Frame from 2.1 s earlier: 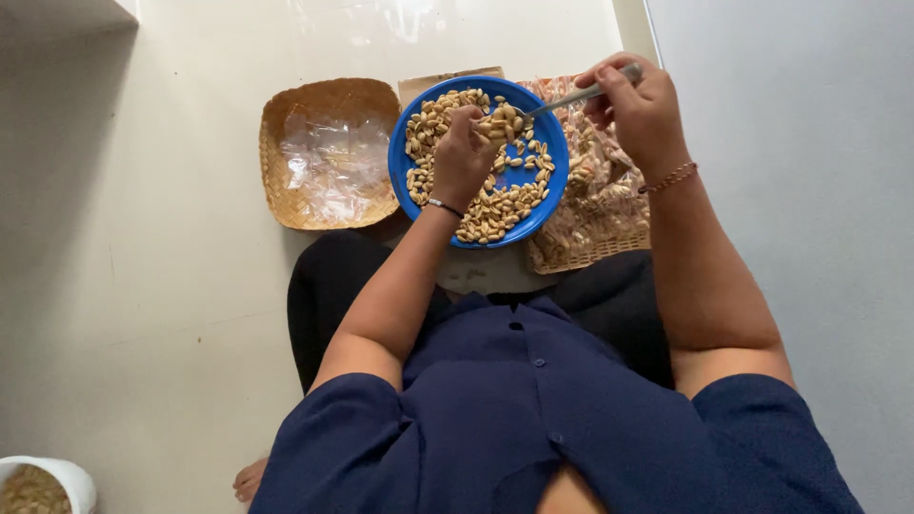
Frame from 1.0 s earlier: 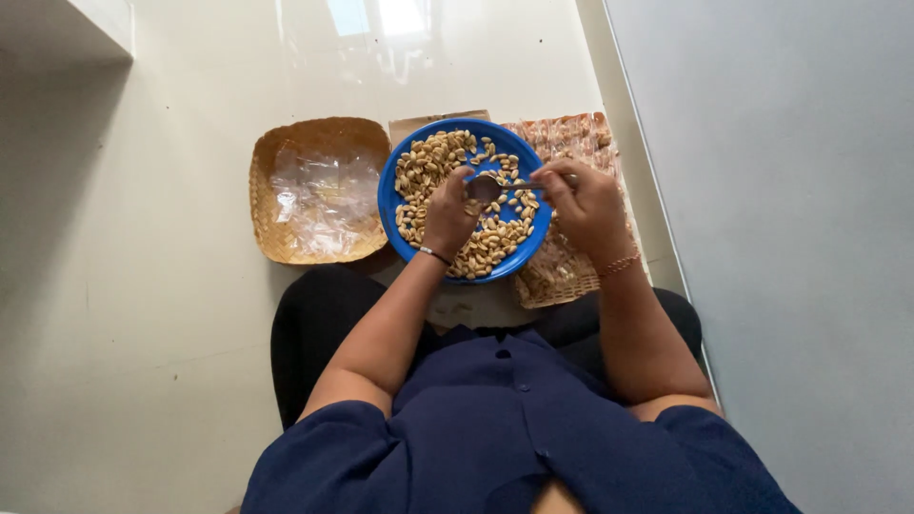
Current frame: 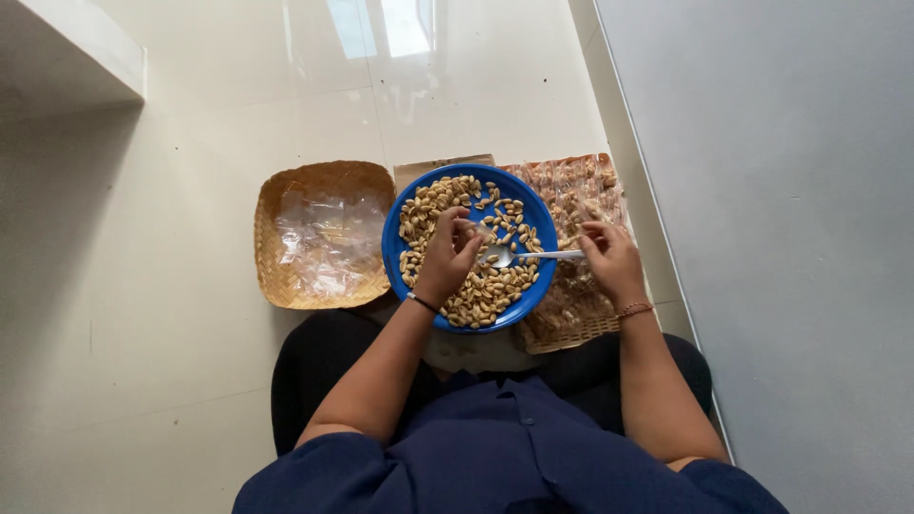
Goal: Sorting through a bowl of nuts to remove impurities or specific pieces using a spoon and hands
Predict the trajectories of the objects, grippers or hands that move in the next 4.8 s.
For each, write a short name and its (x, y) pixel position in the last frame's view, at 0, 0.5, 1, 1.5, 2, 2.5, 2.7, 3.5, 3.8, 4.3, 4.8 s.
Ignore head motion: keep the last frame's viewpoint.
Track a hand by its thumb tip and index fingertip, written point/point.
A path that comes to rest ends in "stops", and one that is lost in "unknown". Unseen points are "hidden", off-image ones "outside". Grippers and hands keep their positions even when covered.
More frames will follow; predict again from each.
small clear plastic bag: (471, 238) (483, 254) (487, 251) (485, 260) (483, 273) (490, 263) (490, 260) (483, 268) (487, 268) (492, 277) (568, 303)
left hand: (481, 240)/(470, 212) (491, 260)/(481, 242) (498, 244)/(486, 230) (493, 253)/(481, 238) (481, 263)/(476, 244) (498, 269)/(496, 247) (497, 266)/(494, 253) (491, 271)/(490, 254) (486, 275)/(493, 249) (500, 283)/(504, 267) (349, 220)/(335, 207)
right hand: (578, 241)/(582, 228) (488, 258)/(489, 242) (497, 250)/(496, 237) (488, 256)/(493, 245) (486, 267)/(487, 265) (494, 258)/(497, 256) (499, 259)/(502, 244) (490, 281)/(488, 273) (486, 282)/(489, 273) (491, 286)/(497, 281) (570, 303)/(583, 305)

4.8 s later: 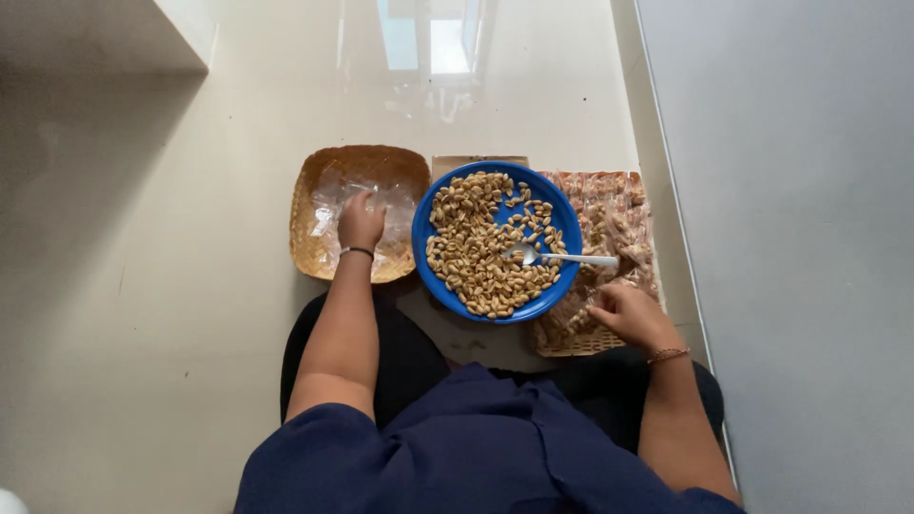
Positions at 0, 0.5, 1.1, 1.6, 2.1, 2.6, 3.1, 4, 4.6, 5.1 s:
small clear plastic bag: hidden hidden hidden (331, 193) (355, 161) (408, 185) (439, 191) (529, 253) (514, 272) (507, 266)
left hand: (383, 206)/(372, 193) (376, 239)/(374, 234) (373, 229)/(372, 229) (327, 195)/(326, 194) (341, 155)/(330, 151) (392, 188)/(393, 182) (430, 207)/(428, 202) (534, 272)/(532, 252) (508, 277)/(508, 275) (500, 263)/(504, 262)
right hand: (591, 309)/(603, 313) (588, 310)/(595, 306) (597, 298)/(600, 296) (617, 311)/(617, 301) (520, 265)/(511, 254) (428, 204)/(426, 198) (430, 214)/(430, 211) (532, 252)/(535, 264) (519, 276)/(530, 280) (523, 271)/(512, 262)

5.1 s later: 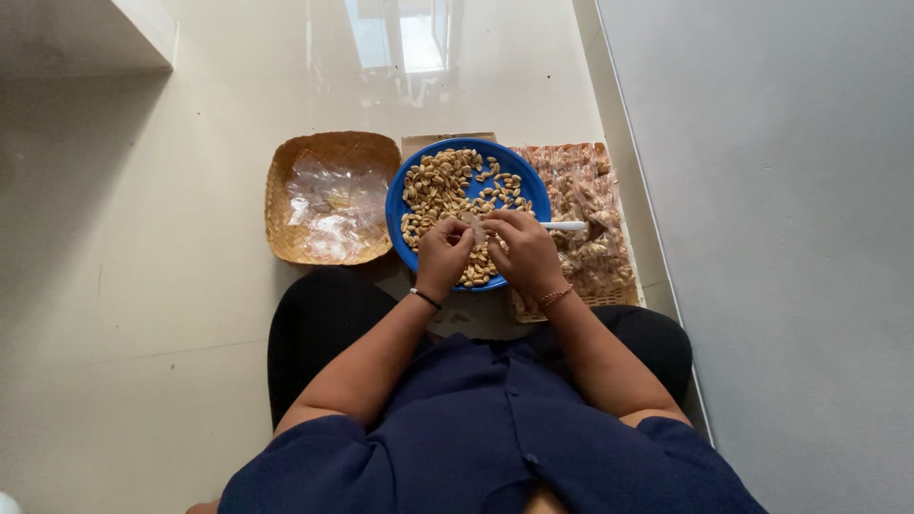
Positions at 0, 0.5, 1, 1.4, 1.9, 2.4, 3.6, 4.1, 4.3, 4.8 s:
metal spoon: (546, 226) (546, 226) (546, 226) (546, 226) (546, 226) (546, 226) (515, 213) (557, 207) (526, 214) (555, 203)
small clear plastic bag: (476, 233) (481, 232) (488, 231) (476, 246) (480, 246) (477, 247) (452, 230) (434, 219) (453, 221) (456, 183)
left hand: (470, 232)/(473, 231) (475, 231)/(477, 229) (492, 246)/(490, 232) (485, 256)/(484, 247) (487, 258)/(490, 237) (487, 252)/(480, 248) (466, 228)/(456, 230) (451, 213)/(440, 217) (468, 217)/(457, 219) (485, 176)/(462, 184)
right hand: (490, 235)/(479, 227) (489, 233)/(481, 228) (494, 232)/(489, 229) (477, 245)/(475, 250) (482, 243)/(482, 252) (479, 257)/(471, 260) (534, 206)/(518, 211) (584, 193)/(563, 207) (547, 203)/(530, 217) (583, 189)/(561, 199)

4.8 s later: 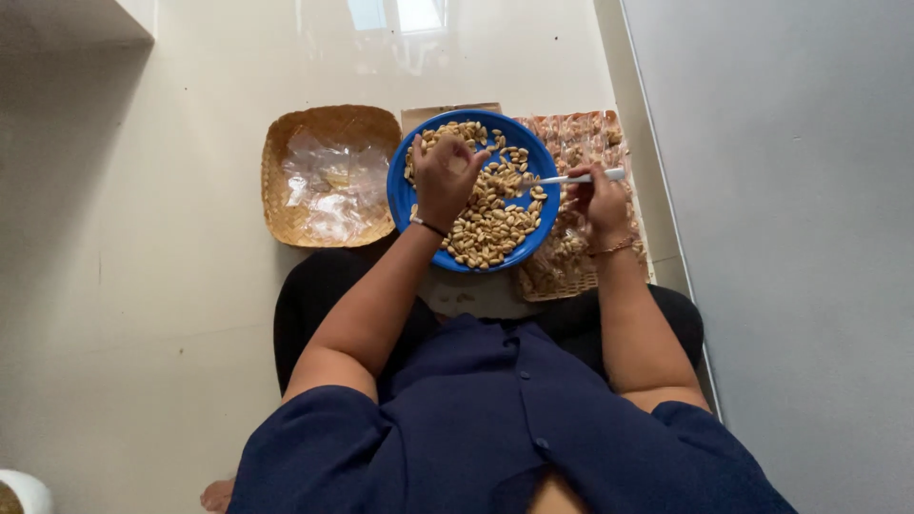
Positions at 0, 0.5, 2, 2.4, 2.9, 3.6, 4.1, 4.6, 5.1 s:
metal spoon: (564, 178) (581, 126) (524, 179) (543, 179) (534, 136) (526, 148) (534, 205) (563, 194) (563, 194)
small clear plastic bag: (460, 160) (485, 156) (449, 162) (457, 156) (485, 156) (480, 160) (486, 169) (522, 210) (500, 210)
left hand: (491, 152)/(467, 162) (497, 157)/(484, 161) (471, 154)/(452, 164) (480, 149)/(458, 158) (484, 162)/(481, 163) (491, 158)/(485, 157) (499, 162)/(502, 168) (533, 200)/(538, 210) (509, 216)/(505, 203)
right hand: (594, 163)/(571, 173) (625, 84)/(592, 112) (549, 166)/(534, 176) (582, 149)/(558, 165) (563, 89)/(545, 115) (563, 112)/(547, 130) (551, 199)/(559, 213) (507, 232)/(506, 214) (507, 217)/(512, 199)

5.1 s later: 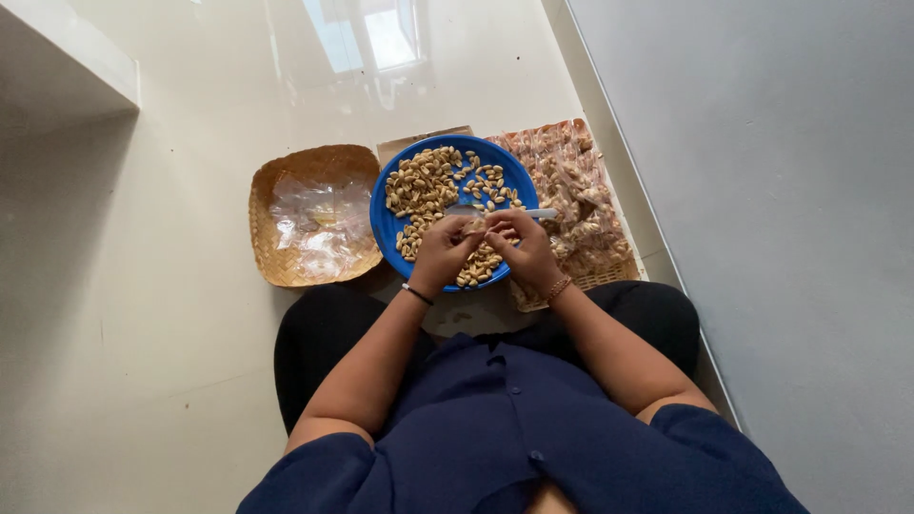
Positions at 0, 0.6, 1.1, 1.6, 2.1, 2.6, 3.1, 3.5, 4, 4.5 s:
small clear plastic bag: (477, 228) (469, 225) (469, 221) (472, 225) (470, 224) (469, 230) (472, 229) (473, 236) (559, 248) hidden
left hand: (487, 232)/(481, 221) (468, 224)/(470, 220) (466, 210)/(467, 207) (469, 213)/(473, 212) (490, 232)/(482, 216) (480, 235)/(477, 225) (477, 243)/(474, 235) (488, 242)/(488, 226) (370, 177)/(363, 167) (328, 203)/(318, 183)
right hand: (485, 234)/(487, 216) (475, 218)/(478, 215) (473, 213)/(475, 211) (475, 217)/(480, 214) (487, 211)/(483, 212) (472, 231)/(478, 225) (494, 242)/(484, 230) (477, 237)/(479, 232) (567, 240)/(570, 240) (585, 241)/(585, 239)

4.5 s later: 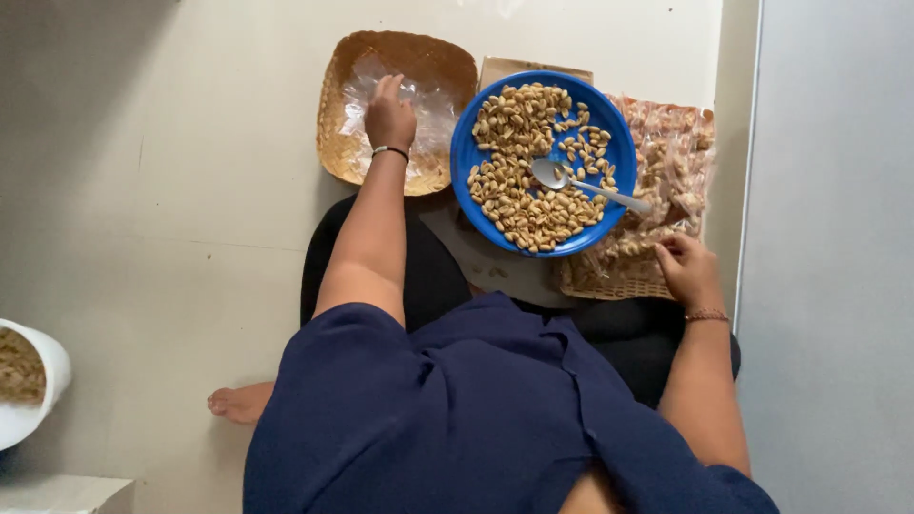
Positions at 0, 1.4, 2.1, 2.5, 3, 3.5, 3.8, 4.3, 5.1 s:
small clear plastic bag: hidden (540, 160) (561, 182) (546, 192) (542, 203) (539, 215) (545, 207) (543, 211) (498, 164)
left hand: (404, 102)/(401, 75) (539, 152)/(532, 133) (559, 198)/(547, 197) (542, 201)/(541, 205) (539, 204)/(535, 212) (544, 233)/(552, 202) (552, 216)/(551, 203) (542, 220)/(557, 203) (516, 166)/(500, 168)
right hand: (657, 247)/(657, 245) (588, 176)/(579, 156) (562, 201)/(567, 199) (546, 209)/(546, 205) (554, 211)/(546, 200) (548, 217)/(550, 223) (549, 221)/(549, 223) (542, 223)/(547, 212) (641, 185)/(641, 191)

